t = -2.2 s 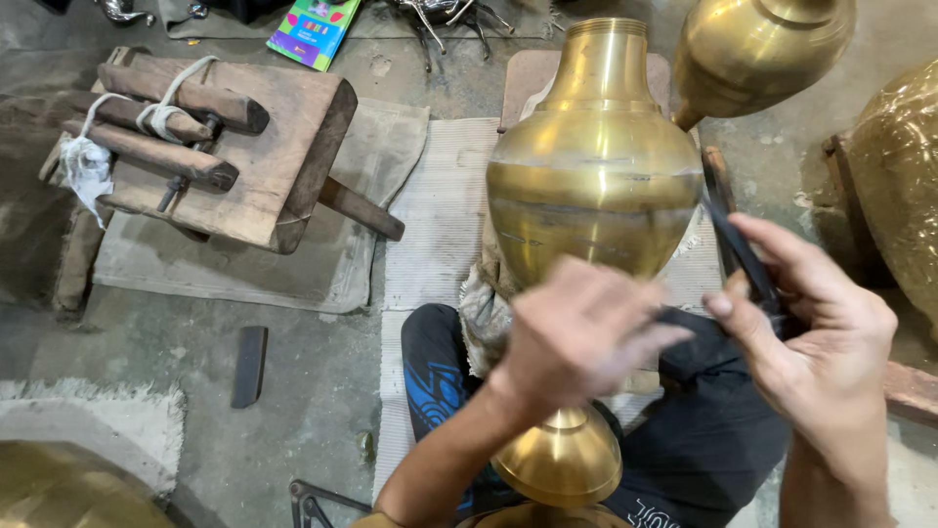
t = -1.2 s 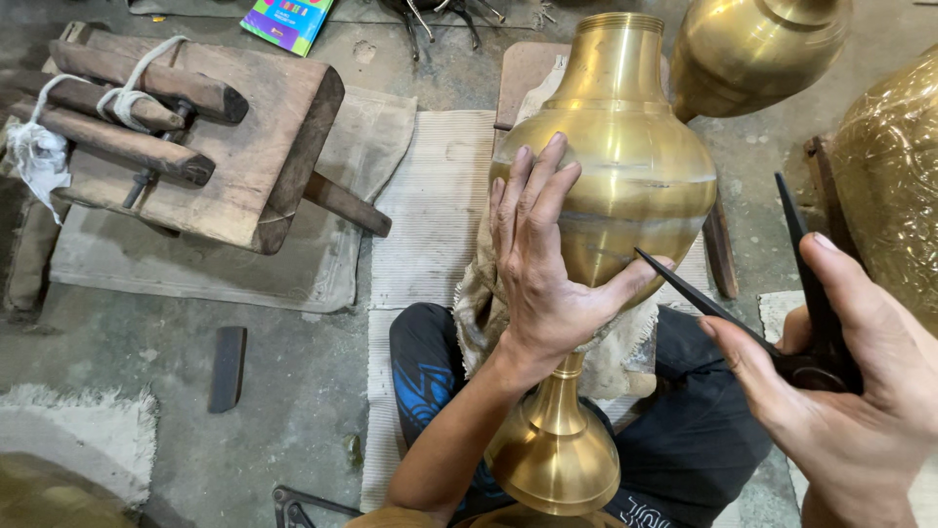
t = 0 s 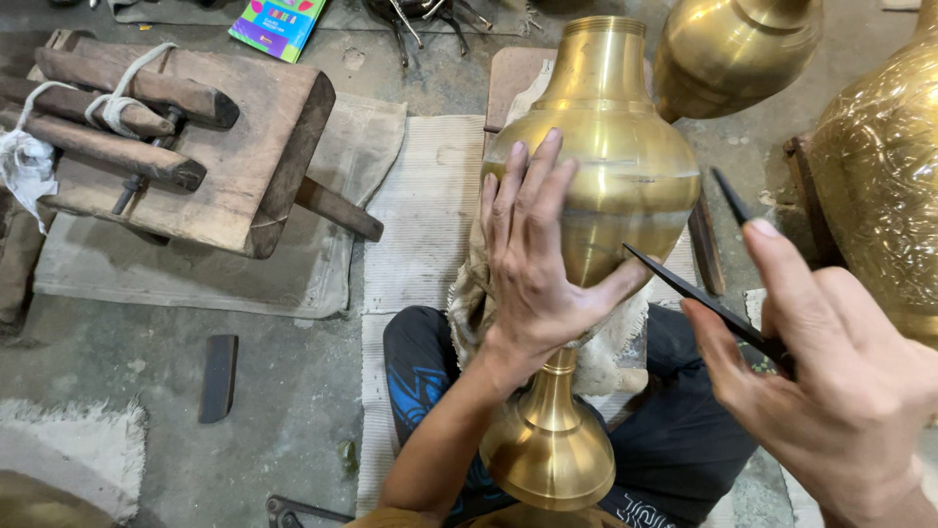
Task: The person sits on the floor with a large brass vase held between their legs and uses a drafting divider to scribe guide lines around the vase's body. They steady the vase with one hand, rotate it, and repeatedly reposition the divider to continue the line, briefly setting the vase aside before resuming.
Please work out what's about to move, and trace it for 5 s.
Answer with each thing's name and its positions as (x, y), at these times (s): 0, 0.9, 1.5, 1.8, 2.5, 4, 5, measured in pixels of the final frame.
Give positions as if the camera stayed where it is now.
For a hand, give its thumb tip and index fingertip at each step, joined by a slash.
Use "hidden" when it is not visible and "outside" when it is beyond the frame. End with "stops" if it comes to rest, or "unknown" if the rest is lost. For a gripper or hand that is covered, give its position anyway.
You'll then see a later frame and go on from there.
plain brass vase: (589, 235) (591, 260) (536, 279) (540, 273) (531, 275) (565, 247) (626, 244)
black metal drafting divider: (747, 326) (721, 286) (626, 259) (580, 259) (526, 266) (607, 220) (733, 190)
left hand: (650, 263)/(566, 159) (658, 273)/(630, 215) (552, 323)/(415, 235) (531, 332)/(437, 237) (542, 353)/(434, 238) (543, 318)/(468, 206) (595, 243)/(556, 168)
right hand: (704, 306)/(761, 219) (693, 328)/(649, 250) (674, 288)/(581, 258) (650, 297)/(553, 256) (585, 285)/(518, 258) (650, 244)/(587, 215) (744, 172)/(740, 138)

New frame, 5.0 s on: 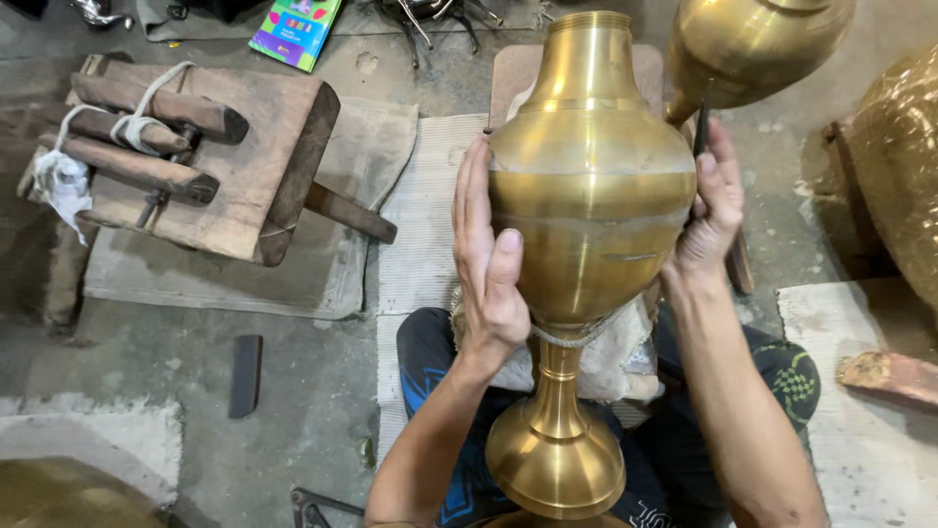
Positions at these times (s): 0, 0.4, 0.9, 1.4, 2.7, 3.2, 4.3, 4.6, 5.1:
plain brass vase: (583, 235) (569, 262) stops
black metal drafting divider: (699, 169) (828, 292) (671, 202) (608, 175) (649, 271) (624, 320) (619, 341) (597, 333) (566, 252)
left hand: (514, 236)/(480, 151) (651, 292)/(651, 249) (620, 253)/(634, 216) (585, 246)/(587, 199) (633, 255)/(641, 234) (610, 279)/(621, 261) (584, 282)/(613, 277) (558, 300)/(596, 279) (561, 283)/(559, 257)
right hand: (708, 147)/(707, 108) (761, 296)/(833, 224) (731, 288)/(754, 234) (680, 245)/(684, 209) (731, 270)/(740, 261) (696, 307)/(705, 299) (708, 320)/(716, 301) (741, 350)/(737, 321) (764, 393)/(748, 365)

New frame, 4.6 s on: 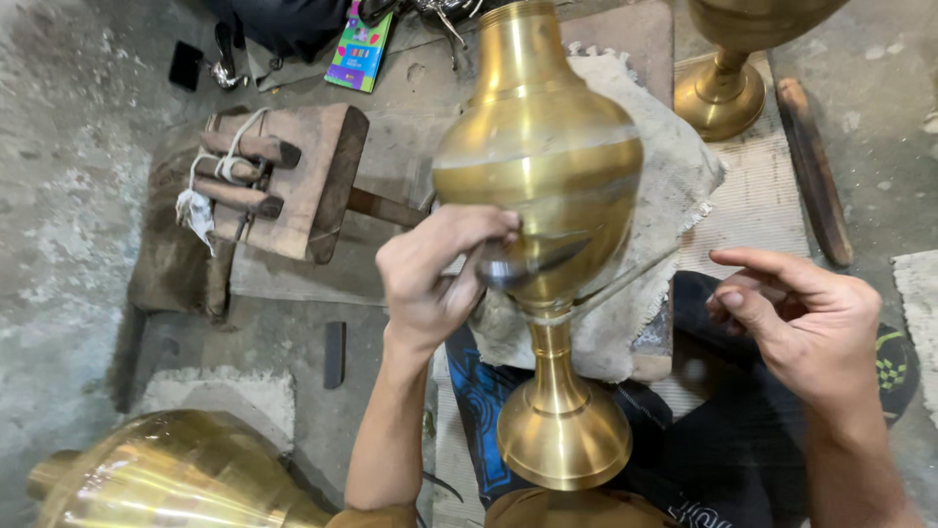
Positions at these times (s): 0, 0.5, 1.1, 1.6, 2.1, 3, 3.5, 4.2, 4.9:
plain brass vase: (539, 220) (539, 220) (539, 220) (542, 223) (531, 215) (543, 201) (543, 199) (532, 166) (544, 178)
black metal drafting divider: (513, 268) (474, 199) (609, 456) (676, 290) (689, 228) (706, 244) (697, 252) (578, 246) (618, 258)
left hand: (482, 243)/(498, 220) (477, 227)/(469, 204) (538, 377)/(536, 375) (446, 245)/(425, 158) (498, 249)/(406, 165) (591, 219)/(477, 115) (590, 217)/(475, 112) (585, 218)/(593, 206) (605, 239)/(610, 220)
right hand: (727, 286)/(725, 257) (703, 321)/(695, 296) (641, 432)/(593, 355) (618, 296)/(657, 239) (636, 214)/(695, 194) (657, 250)/(695, 167) (652, 250)/(676, 168) (580, 242)/(464, 225) outside

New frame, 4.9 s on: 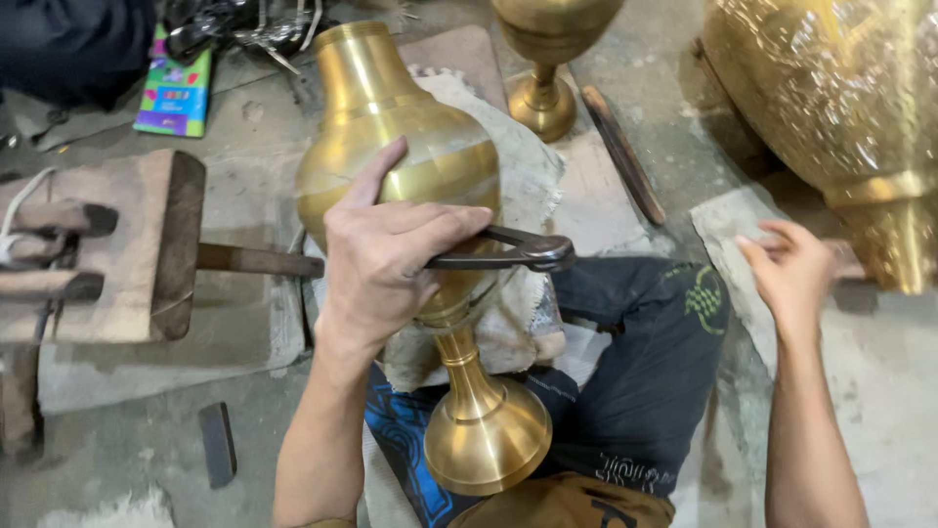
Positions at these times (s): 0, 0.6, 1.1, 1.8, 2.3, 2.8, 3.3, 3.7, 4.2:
plain brass vase: (418, 194) (384, 175) (387, 212) (386, 205) (385, 206) (383, 202) (374, 202) (363, 237) (352, 234)
black metal drafting divider: (501, 249) (538, 231) (528, 223) (525, 217) (530, 218) (539, 215) (525, 216) (492, 202) (435, 152)
long dark wooden stick: (623, 155) (615, 155) (777, 304) (698, 232) (787, 317) (605, 350) (621, 378) stops
left hand: (487, 234)/(486, 216) (480, 221)/(483, 207) (474, 229)/(482, 208) (474, 224)/(478, 203) (472, 224)/(480, 204) (473, 213)/(481, 208) (486, 227)/(471, 176) (317, 204)/(271, 95) (308, 186)/(294, 104)
right hand: (732, 232)/(757, 214) (601, 175)/(636, 169) (659, 320)/(692, 301) (665, 364)/(666, 350) (689, 387)/(702, 385) (606, 407)/(645, 358) (528, 228)/(438, 203) (540, 205)/(441, 215) (486, 151)/(407, 162)

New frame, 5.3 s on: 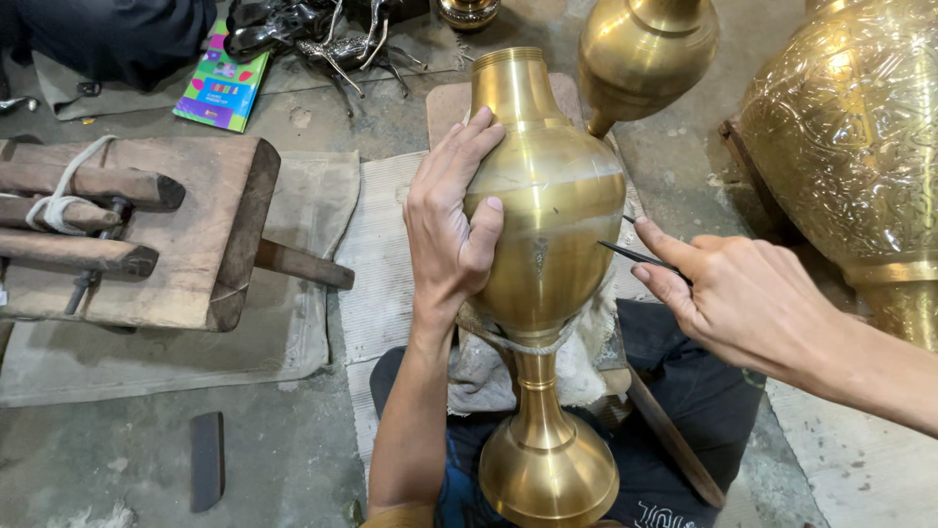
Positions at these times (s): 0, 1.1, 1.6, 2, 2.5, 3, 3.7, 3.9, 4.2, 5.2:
plain brass vase: (536, 257) (512, 273) (518, 280) (514, 273) (507, 276) (518, 283) (533, 266) (543, 260) (550, 247) (546, 245)
black metal drafting divider: (660, 261) (706, 301) (661, 246) (544, 252) (524, 256) (606, 273) (668, 290) (644, 318) (654, 294) (662, 156)
left hand: (498, 200)/(494, 128) (649, 268)/(642, 240) (539, 218)/(525, 116) (481, 185)/(482, 120) (485, 186)/(483, 121) (482, 184)/(484, 121) (483, 176)/(490, 110) (485, 176)/(488, 116) (491, 166)/(494, 108) (497, 222)/(439, 155)
right hand: (640, 271)/(638, 222) (660, 241)/(650, 234) (637, 239)/(619, 216) (543, 274)/(546, 223) (546, 310)/(539, 246) (605, 362)/(566, 299) (666, 326)/(602, 293) (625, 343)/(621, 252) (648, 328)/(622, 245) (636, 169)/(620, 140)

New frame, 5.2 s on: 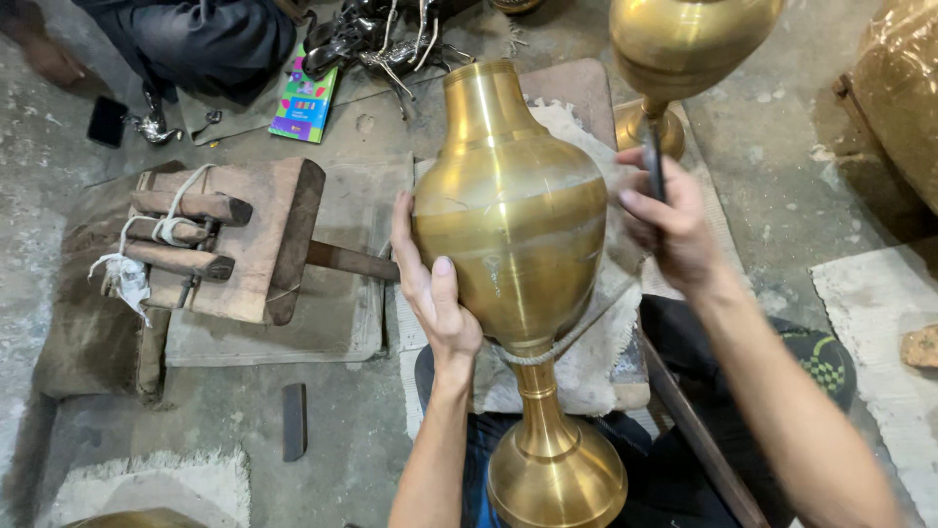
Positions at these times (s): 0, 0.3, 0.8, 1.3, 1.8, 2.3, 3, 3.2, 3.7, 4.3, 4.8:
plain brass vase: (516, 271) (517, 270) (519, 278) (510, 280) (505, 275) (505, 274) (497, 280) (488, 281) (489, 269) (480, 299) (498, 299)
black metal drafting divider: (655, 169) (665, 246) (668, 249) (728, 300) (682, 315) (669, 317) (609, 299) (560, 295) (633, 326) (582, 286) (538, 280)
left hand: (443, 258)/(403, 193) (407, 231)/(430, 198) (435, 277)/(408, 220) (483, 299)/(400, 232) (572, 278)/(447, 201) (572, 278)/(446, 203) (571, 309)/(445, 211) (551, 327)/(500, 238) (548, 283)/(575, 282) (537, 296)/(540, 231) (443, 203)/(451, 136)
right hand: (620, 187)/(612, 152) (677, 176)/(642, 161) (680, 219)/(639, 195) (696, 270)/(672, 255) (623, 326)/(665, 247) (618, 321)/(643, 243) (609, 316)/(573, 258) (589, 302)/(511, 261) (583, 329)/(517, 225) (643, 314)/(547, 285) (602, 264)/(516, 284)

